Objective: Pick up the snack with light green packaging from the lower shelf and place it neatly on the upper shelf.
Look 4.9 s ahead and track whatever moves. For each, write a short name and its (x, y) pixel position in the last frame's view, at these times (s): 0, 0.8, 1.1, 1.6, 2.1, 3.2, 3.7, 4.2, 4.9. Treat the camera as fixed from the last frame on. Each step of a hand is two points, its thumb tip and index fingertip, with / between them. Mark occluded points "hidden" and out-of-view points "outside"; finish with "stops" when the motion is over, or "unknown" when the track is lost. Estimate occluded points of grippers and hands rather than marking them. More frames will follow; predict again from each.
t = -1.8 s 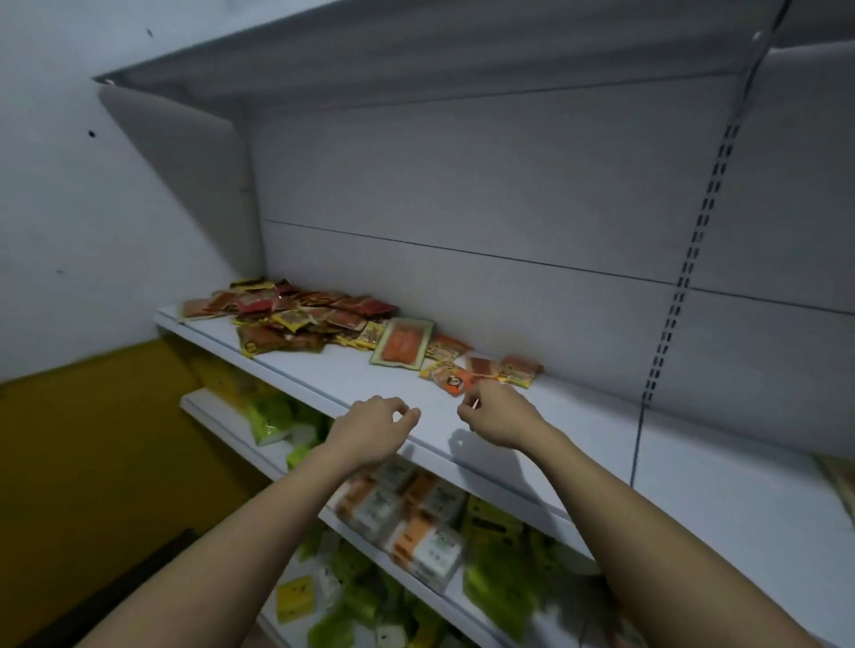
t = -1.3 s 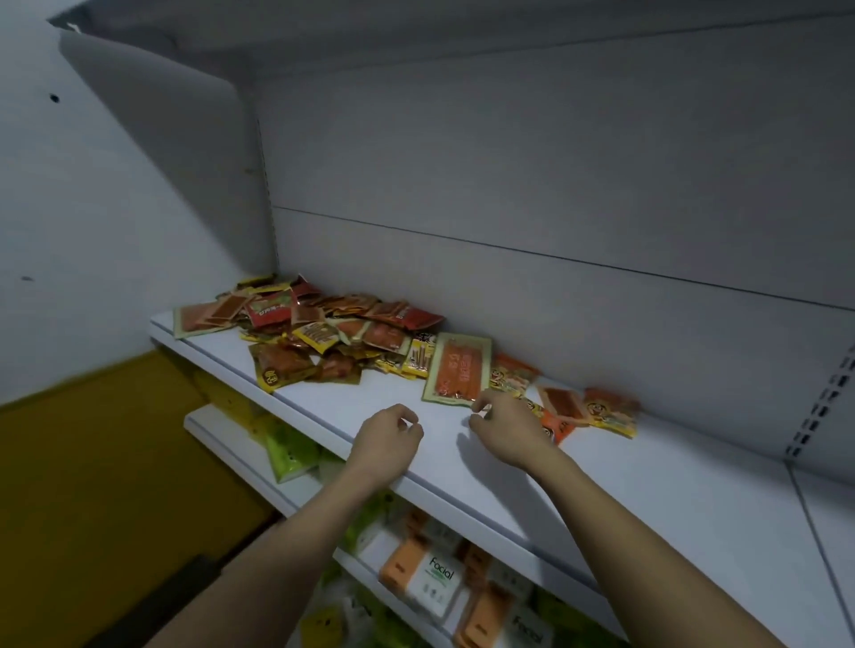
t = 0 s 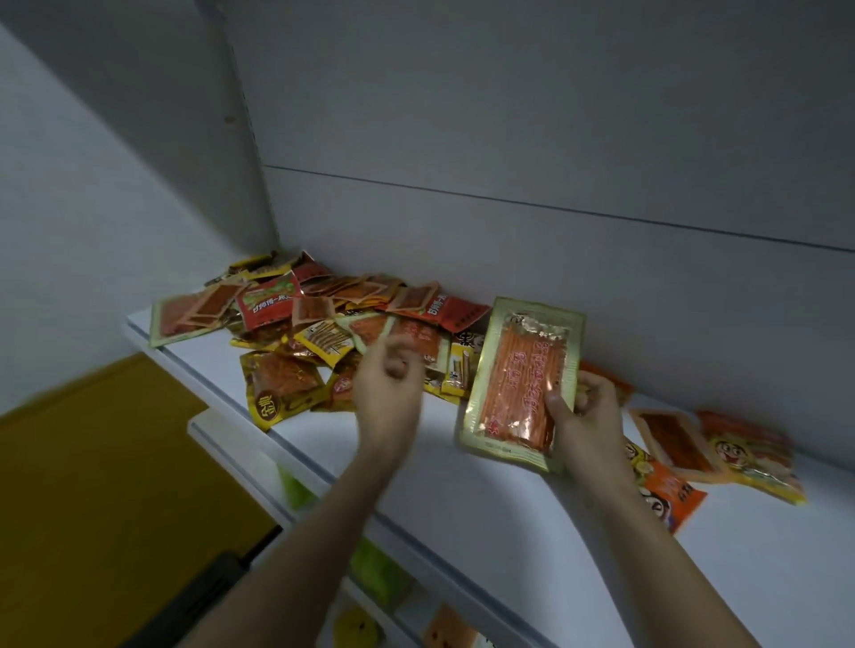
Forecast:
light green spicy strip packet: (524, 385) (445, 302) (406, 300) (409, 302) (413, 279) (329, 299) (371, 313) (571, 479) outside
light green spicy strip packet: (419, 342) (275, 324) (228, 274) (231, 262) (256, 324) (220, 265) (253, 271) (499, 478) outside
light green spicy strip packet: hidden hidden hidden hidden hidden hidden (435, 319) (658, 581) outside
left hand: (413, 355)/(415, 344) (314, 326)/(320, 304) (292, 308)/(300, 285) (250, 245)/(302, 261) (307, 321)/(323, 323) (288, 291)/(296, 281) (327, 305)/(334, 290) (606, 582)/(606, 545) outside
right hand: (549, 389)/(563, 372) (442, 306)/(460, 297) (389, 310)/(385, 306) (392, 302)/(392, 298) (401, 275)/(406, 269) (369, 322)/(389, 314) (437, 342)/(437, 324) outside unknown

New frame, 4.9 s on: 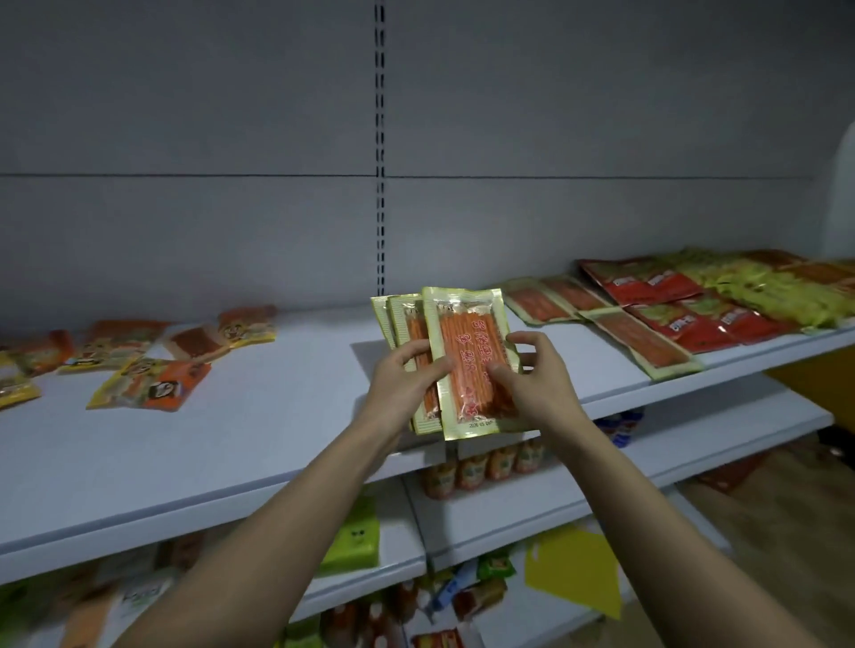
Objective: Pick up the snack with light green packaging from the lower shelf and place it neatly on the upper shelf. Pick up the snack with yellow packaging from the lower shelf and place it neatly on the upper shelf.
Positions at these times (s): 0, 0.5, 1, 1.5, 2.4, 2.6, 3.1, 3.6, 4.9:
light green spicy strip packet: (414, 345) (477, 319) (483, 324) (544, 316) (560, 304) (556, 302) (550, 296) (550, 296) hidden
light green spicy strip packet: (385, 325) (448, 289) (502, 298) (588, 280) (550, 288) (549, 293) (549, 292) (549, 292) hidden
light green spicy strip packet: (473, 361) (589, 369) (598, 371) (596, 368) (596, 368) (596, 368) (596, 368) (596, 368) hidden
left hand: (449, 353)/(446, 343) (489, 314)/(494, 296) (533, 319)/(522, 296) (621, 305)/(591, 282) (544, 302)/(547, 273) (555, 295)/(531, 282) (554, 320)/(539, 314) (459, 439)/(435, 444) outside
right hand: (491, 360)/(505, 339) (577, 339)/(578, 315) (605, 324)/(590, 302) (638, 310)/(623, 277) (596, 288)/(593, 280) (598, 290)/(596, 283) (597, 287)/(591, 297) (500, 388)/(492, 409) outside

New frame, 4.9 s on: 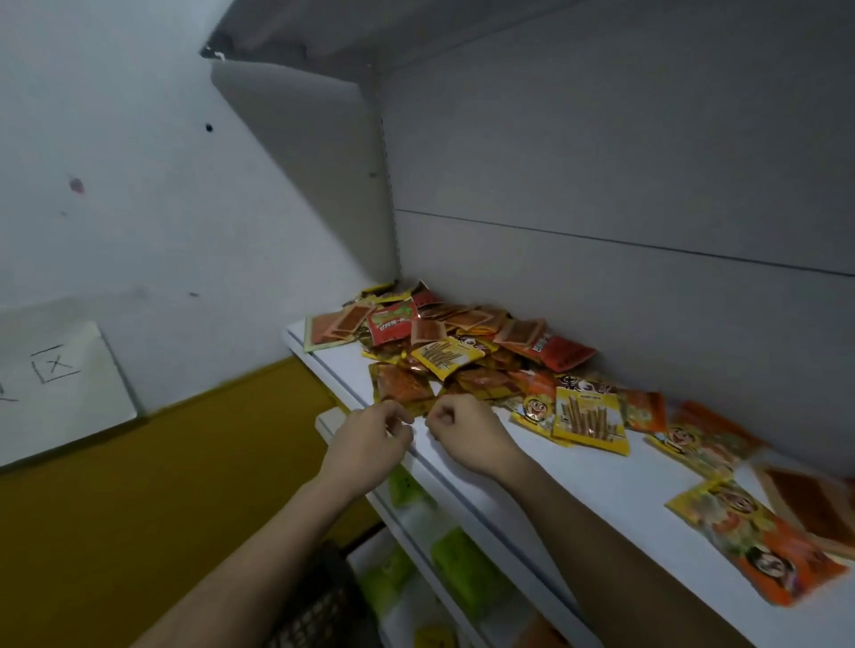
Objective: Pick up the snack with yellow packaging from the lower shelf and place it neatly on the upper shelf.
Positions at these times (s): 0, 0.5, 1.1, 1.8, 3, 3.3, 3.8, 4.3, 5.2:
yellow wafer roll packet: (394, 295) (394, 295) (390, 292) (388, 271) (400, 318) (442, 334) (490, 366) (483, 365) outside
yellow wafer roll packet: (448, 354) (448, 354) (448, 354) (448, 354) (456, 354) (502, 361) (524, 396) (520, 397) outside
yellow wafer roll packet: (589, 415) (589, 415) (589, 415) (589, 415) (589, 415) (589, 415) (589, 415) (605, 421) outside
left hand: (408, 420)/(414, 420) (352, 340)/(359, 340) (352, 307)/(352, 302) (366, 261)/(378, 270) (389, 307)/(383, 278) (439, 315)/(454, 312) (506, 383)/(512, 354) (500, 388)/(511, 389) outside
right hand: (433, 417)/(429, 432) (373, 332)/(373, 342) (397, 285)/(411, 288) (402, 272)/(408, 267) (477, 356)/(479, 345) (529, 359)/(527, 354) (618, 422)/(610, 422) (611, 428)/(617, 428) outside

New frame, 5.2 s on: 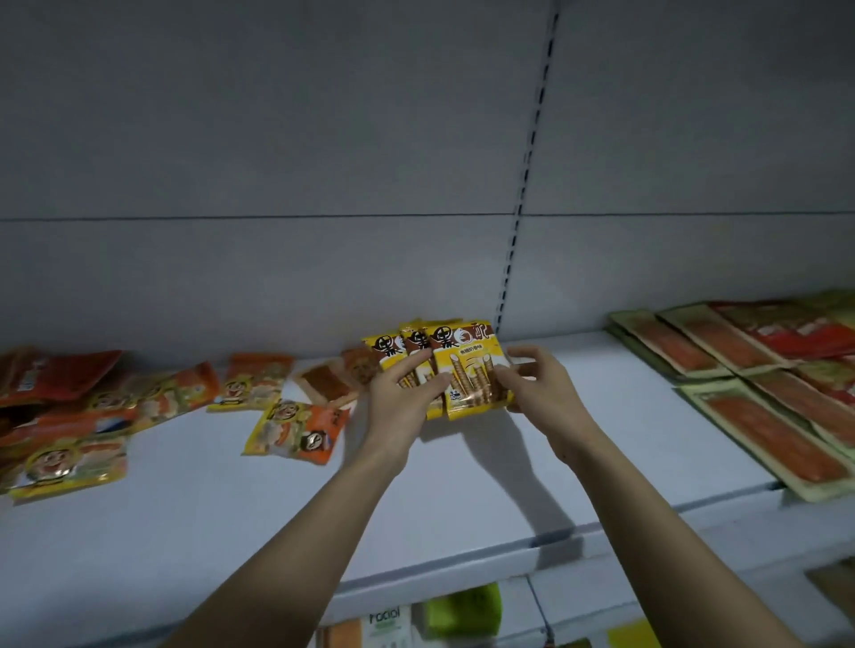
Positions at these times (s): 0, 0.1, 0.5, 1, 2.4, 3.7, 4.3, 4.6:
yellow wafer roll packet: (390, 358) (424, 342) (489, 337) (515, 326) (526, 335) (598, 351) (695, 409) (700, 404)
yellow wafer roll packet: (422, 358) (453, 341) (517, 338) (560, 330) (564, 344) (637, 339) (633, 356) (633, 356)
yellow wafer roll packet: (470, 367) (502, 356) (559, 354) (608, 358) (603, 348) stops
left hand: (450, 374)/(435, 346) (484, 363)/(471, 336) (540, 361)/(527, 338) (546, 339)/(539, 318) (544, 351)/(530, 322) (583, 364)/(578, 326) (669, 421)/(659, 401) (664, 410)/(661, 394)
right hand: (495, 363)/(503, 350) (525, 356)/(529, 346) (580, 363)/(583, 351) (627, 352)/(636, 343) (566, 350)/(563, 329) (614, 338)/(607, 327) (708, 398)/(689, 392) (748, 419)/(739, 423)

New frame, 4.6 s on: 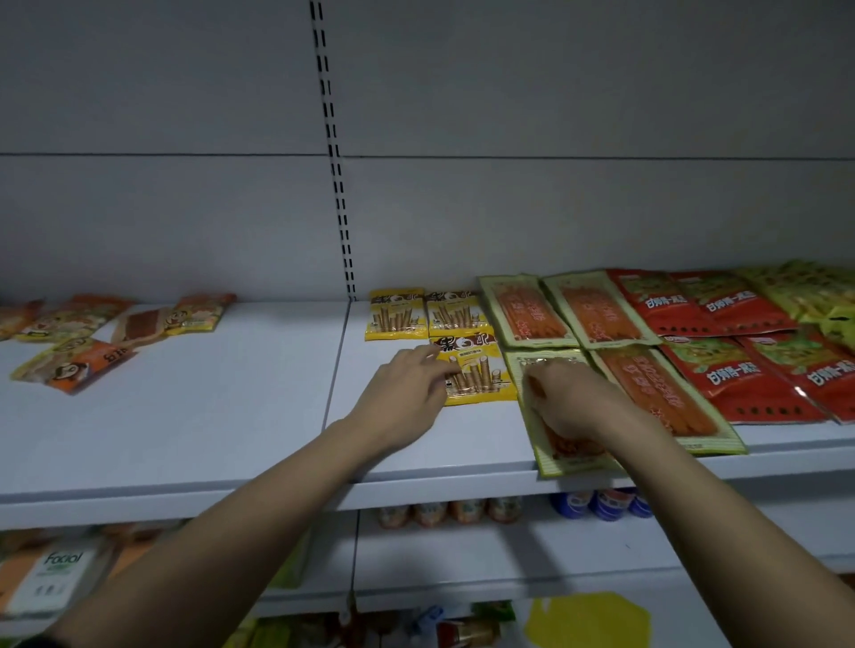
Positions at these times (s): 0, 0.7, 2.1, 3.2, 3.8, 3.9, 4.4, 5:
left hand: (441, 375)/(459, 359) (323, 364)/(324, 350) outside outside outside outside outside outside
right hand: (542, 394)/(533, 398) (356, 330)/(367, 339) outside outside outside outside outside outside

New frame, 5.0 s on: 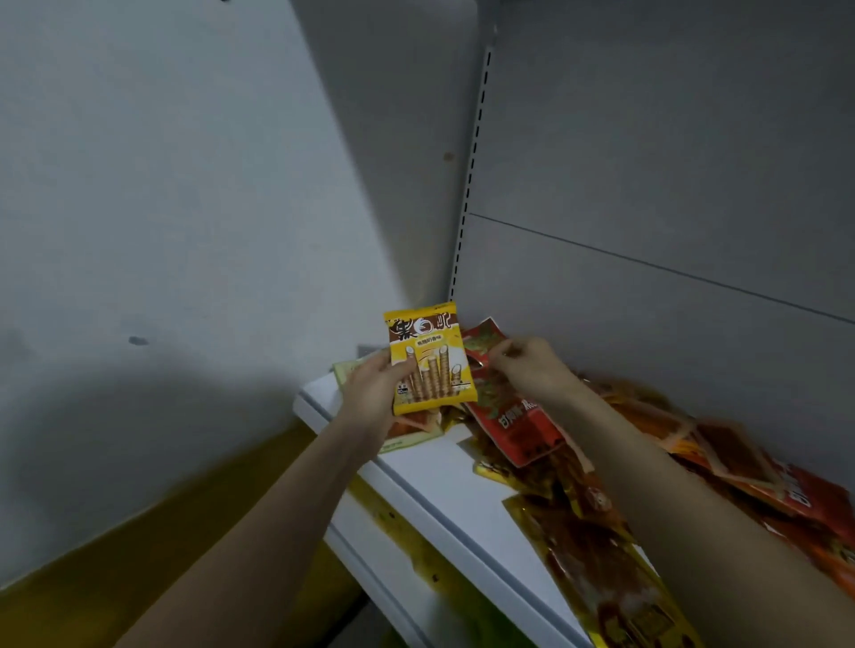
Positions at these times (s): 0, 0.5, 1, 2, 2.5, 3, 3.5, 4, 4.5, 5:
yellow wafer roll packet: (430, 357) (401, 363) (423, 329) outside outside (596, 390) (533, 396) (543, 407) (540, 413) (614, 360)
yellow wafer roll packet: (425, 338) (419, 331) (513, 281) outside outside (631, 420) (568, 426) (579, 434) (579, 437) (650, 392)
brown and gold snack packet: hidden hidden hidden hidden hidden (852, 613) outside stops
small orange spicy strip packet: (735, 454) (735, 454) (735, 454) (735, 454) (735, 454) (735, 454) (709, 443) (687, 498) (739, 573) (739, 573)
left hand: (413, 362)/(422, 359) (393, 372)/(408, 362) (412, 327)/(415, 324) outside/(843, 507) outside (625, 422)/(593, 366) (561, 431)/(528, 382) (576, 439)/(535, 389) (571, 443)/(533, 395) (635, 391)/(602, 343)
right hand: (492, 355)/(486, 368) (438, 350)/(445, 358) (537, 290)/(542, 287) outside outside outside/(805, 597) (701, 454)/(713, 413) (689, 465)/(687, 421) (776, 492)/(762, 507) (721, 427)/(735, 444)

